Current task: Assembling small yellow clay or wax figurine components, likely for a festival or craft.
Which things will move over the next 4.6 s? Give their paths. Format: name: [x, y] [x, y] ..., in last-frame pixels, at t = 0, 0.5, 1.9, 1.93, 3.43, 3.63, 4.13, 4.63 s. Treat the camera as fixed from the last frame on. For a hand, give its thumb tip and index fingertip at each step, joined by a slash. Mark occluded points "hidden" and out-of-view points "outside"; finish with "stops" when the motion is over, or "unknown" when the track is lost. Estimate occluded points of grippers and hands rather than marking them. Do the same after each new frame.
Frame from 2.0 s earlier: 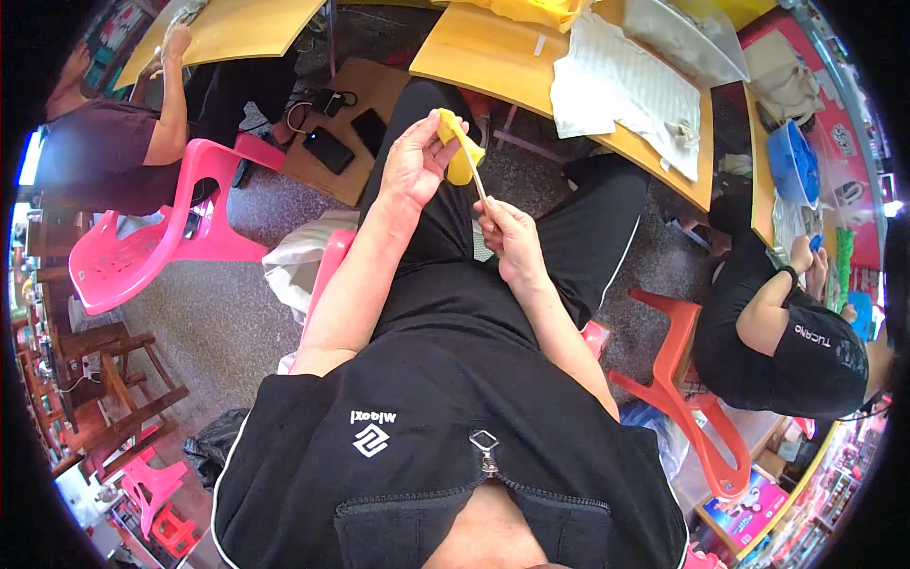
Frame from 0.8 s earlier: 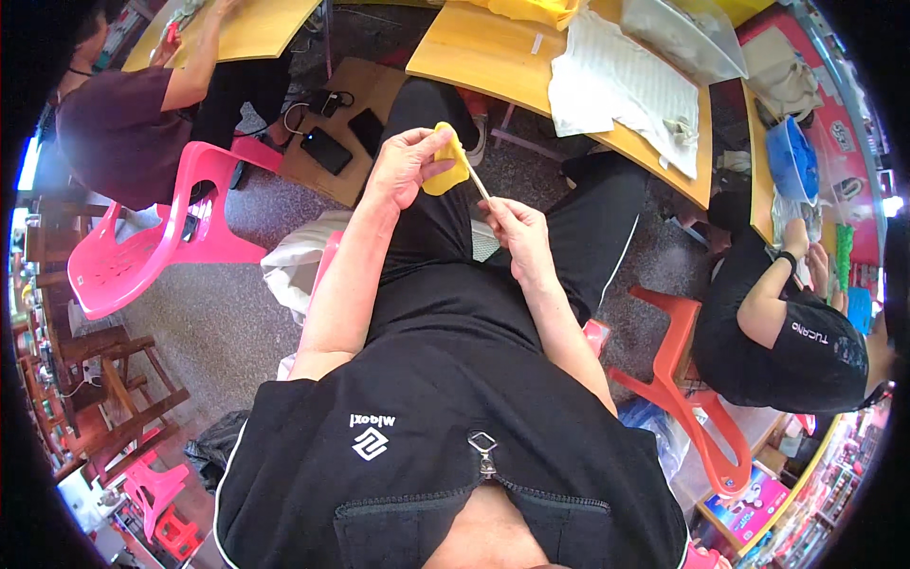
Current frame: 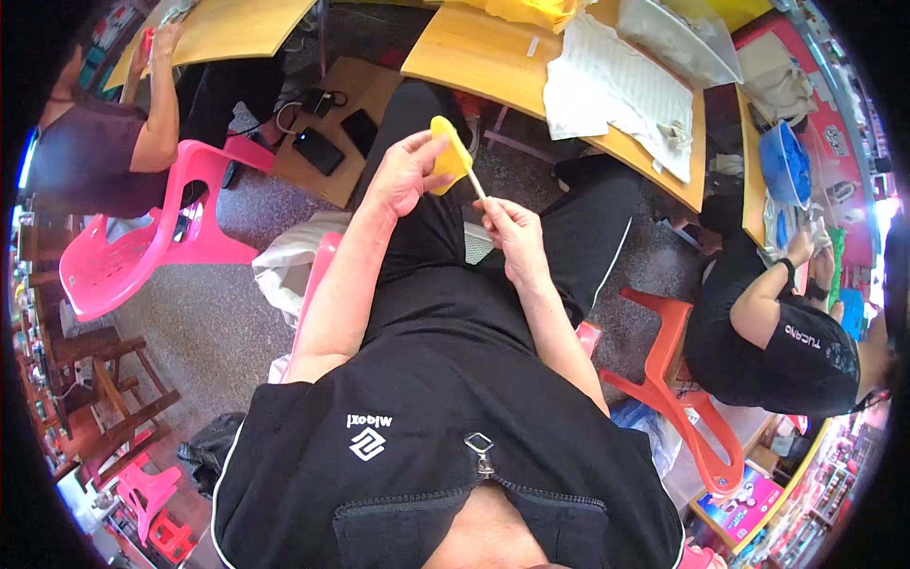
yellow fabric figurine shell: [449, 155] [441, 156] [456, 178] [456, 177] [493, 207] [491, 206] [499, 207] [473, 191]
thin wooden stick: [478, 188] [589, 171] [579, 95] stops
small translucent filling bag: [674, 134] [674, 134] [530, 189] [532, 188] [511, 173] [517, 172] [522, 169] [525, 172]
left hand: [440, 136]/[450, 137] [426, 135]/[440, 140] [439, 156]/[459, 161] [440, 155]/[459, 160] [484, 191]/[494, 199] [486, 193]/[494, 202] [491, 193]/[502, 201] [465, 172]/[476, 179]
right hand: [487, 201]/[476, 206] [591, 164]/[587, 150] [540, 159]/[517, 156] [535, 162]/[518, 159] [535, 161]/[505, 155] [548, 158]/[519, 146] [550, 156]/[525, 139] [570, 156]/[537, 135]

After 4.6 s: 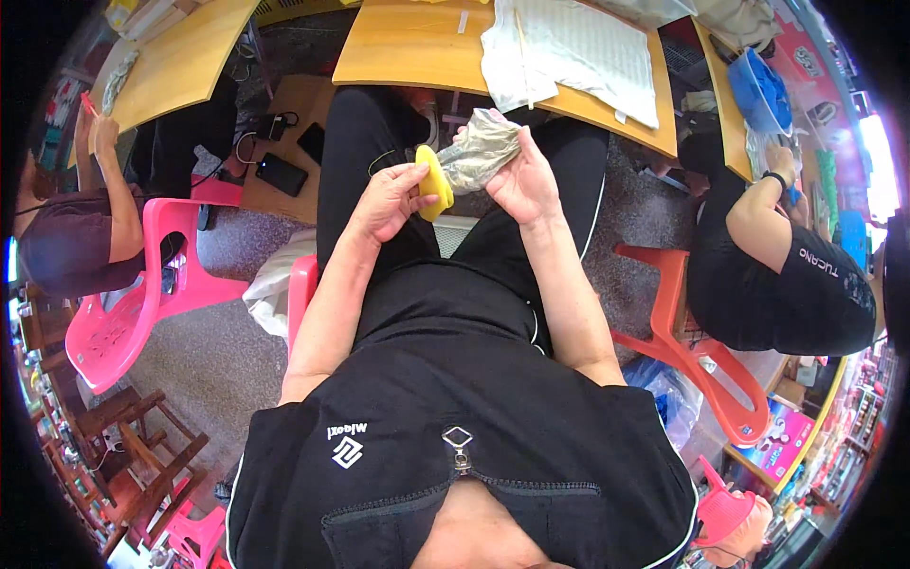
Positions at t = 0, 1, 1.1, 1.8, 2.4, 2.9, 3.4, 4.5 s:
yellow fabric figurine shell: [434, 182] [430, 168] [424, 164] [432, 172] [439, 185] [441, 171] [443, 163] [497, 137]
small translucent filling bag: [479, 152] [482, 180] [485, 177] [473, 185] [471, 184] [464, 168] [468, 169] [528, 147]
left hand: [422, 164]/[435, 169] [419, 158]/[440, 160] [414, 149]/[434, 150] [419, 151]/[439, 153] [446, 175]/[438, 173] [434, 169]/[435, 167] [444, 172]/[442, 167] [444, 213]/[441, 219]
right hand: [527, 126]/[489, 111] [469, 169]/[458, 155] [473, 165]/[463, 152] [462, 173]/[454, 162] [458, 171]/[454, 158] [451, 177]/[451, 170] [459, 174]/[467, 172] [507, 146]/[514, 146]

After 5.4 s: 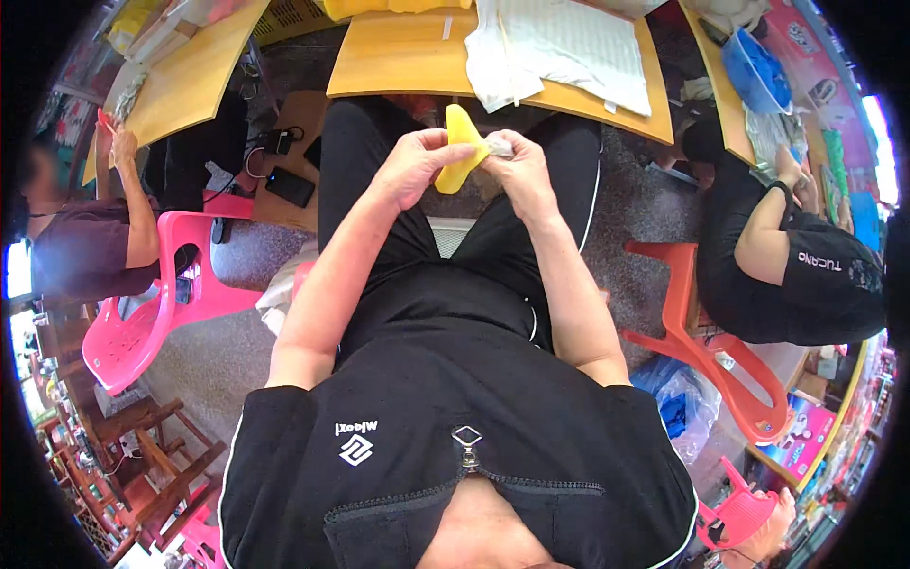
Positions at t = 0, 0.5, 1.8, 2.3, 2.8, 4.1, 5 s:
yellow fabric figurine shell: [461, 147] [453, 154] [437, 155] [435, 164] [441, 178] [443, 171] [436, 156]
small translucent filling bag: [498, 147] [484, 186] [459, 149] [461, 182] [464, 213] [450, 215] [446, 200]
left hand: [468, 146]/[471, 141] [464, 159]/[463, 155] [446, 158]/[454, 164] [450, 174]/[453, 177] [450, 183]/[457, 192] [443, 179]/[451, 192] [437, 164]/[450, 174]
right hand: [475, 153]/[480, 150] [471, 154]/[459, 154] [459, 155]/[463, 150] [453, 160]/[445, 151] [451, 173]/[444, 173] [448, 177]/[444, 171] [449, 166]/[450, 161]

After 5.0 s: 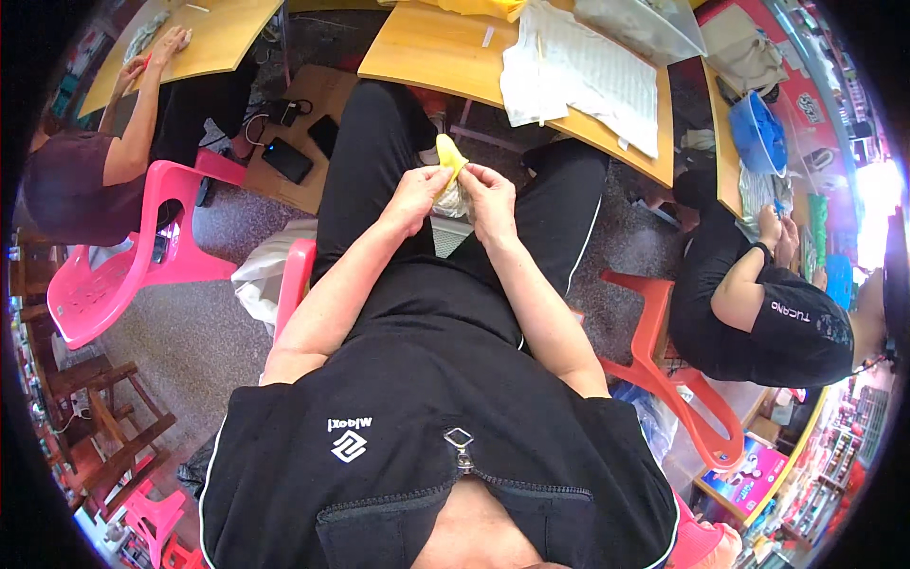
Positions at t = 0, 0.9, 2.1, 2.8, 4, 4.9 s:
yellow fabric figurine shell: [451, 158] [424, 190] [454, 185] [449, 165] [453, 153] [461, 165]
small translucent filling bag: [452, 202] [453, 193] [480, 162] [471, 163] [472, 168] [486, 168]
left hand: [450, 166]/[460, 178] [438, 168]/[452, 174] [458, 181]/[448, 170] [448, 155]/[451, 156] [458, 167]/[456, 163] [470, 179]/[470, 166]
right hand: [461, 169]/[462, 165] [465, 202]/[446, 165] [469, 167]/[477, 155] [461, 169]/[464, 154] [470, 170]/[473, 162] [477, 163]/[473, 165]

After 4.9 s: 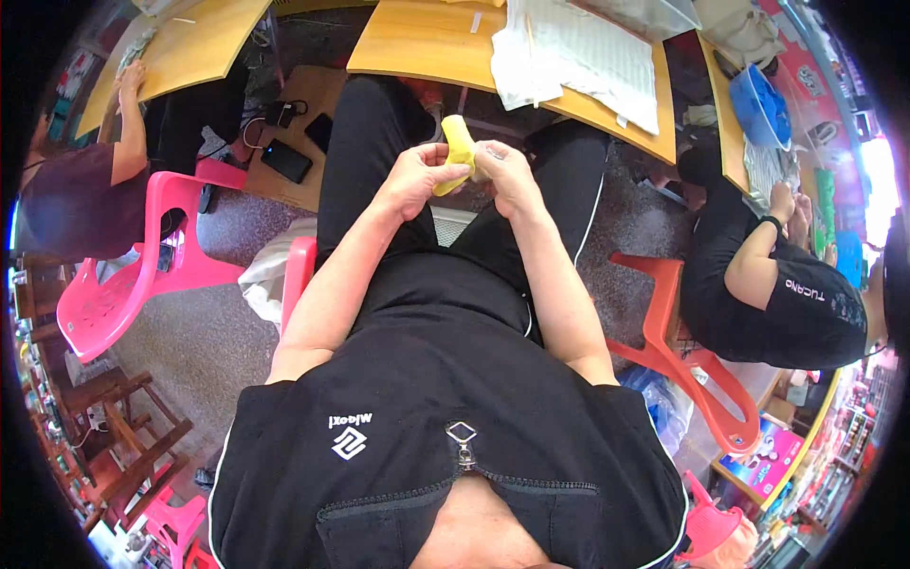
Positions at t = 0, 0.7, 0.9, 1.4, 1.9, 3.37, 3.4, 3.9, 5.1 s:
yellow fabric figurine shell: [456, 152] [451, 151] [447, 155] [439, 154] [443, 163] [449, 33] [450, 22] [454, 68] [457, 38]
small translucent filling bag: [482, 154] [475, 146] [477, 150] [459, 154] hidden hidden hidden hidden hidden
left hand: [465, 166]/[465, 153] [465, 164]/[465, 156] [448, 151]/[452, 144] [440, 145]/[445, 139] [450, 160]/[452, 153] [436, 155]/[452, 158] [435, 158]/[450, 161] [426, 140]/[440, 137] [401, 128]/[418, 129]
right hand: [473, 150]/[468, 151] [470, 147]/[465, 144] [462, 158]/[459, 156] [458, 160]/[454, 154] [459, 162]/[456, 154] [466, 35]/[466, 27] [464, 27]/[466, 20] [464, 69]/[467, 55] [477, 51]/[482, 39]

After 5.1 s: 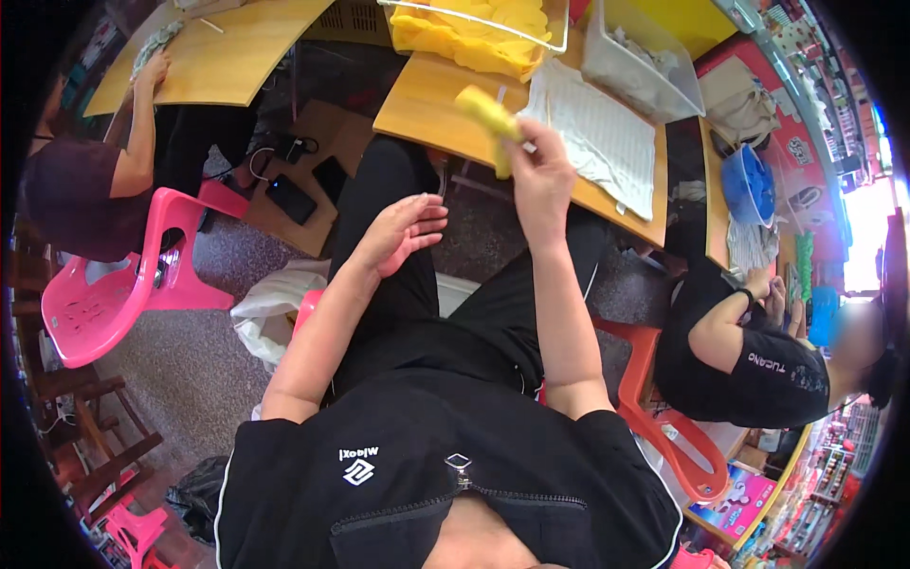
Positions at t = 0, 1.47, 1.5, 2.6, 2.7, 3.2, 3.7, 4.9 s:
yellow fabric figurine shell: [493, 124] [431, 153] [430, 154] [429, 174] [431, 173] [429, 186] [436, 191] [490, 113]
left hand: [423, 200]/[438, 200] [430, 147]/[447, 144] [430, 147]/[447, 145] [422, 158]/[453, 161] [420, 158]/[447, 161] [425, 170]/[434, 168] [431, 176]/[439, 174] [429, 199]/[441, 203]
right hand: [510, 141]/[516, 129] [449, 174]/[456, 150] [448, 175]/[455, 154] [448, 181]/[452, 178] [450, 176]/[453, 176] [443, 192]/[445, 187] [447, 205]/[456, 198] [497, 116]/[497, 112]

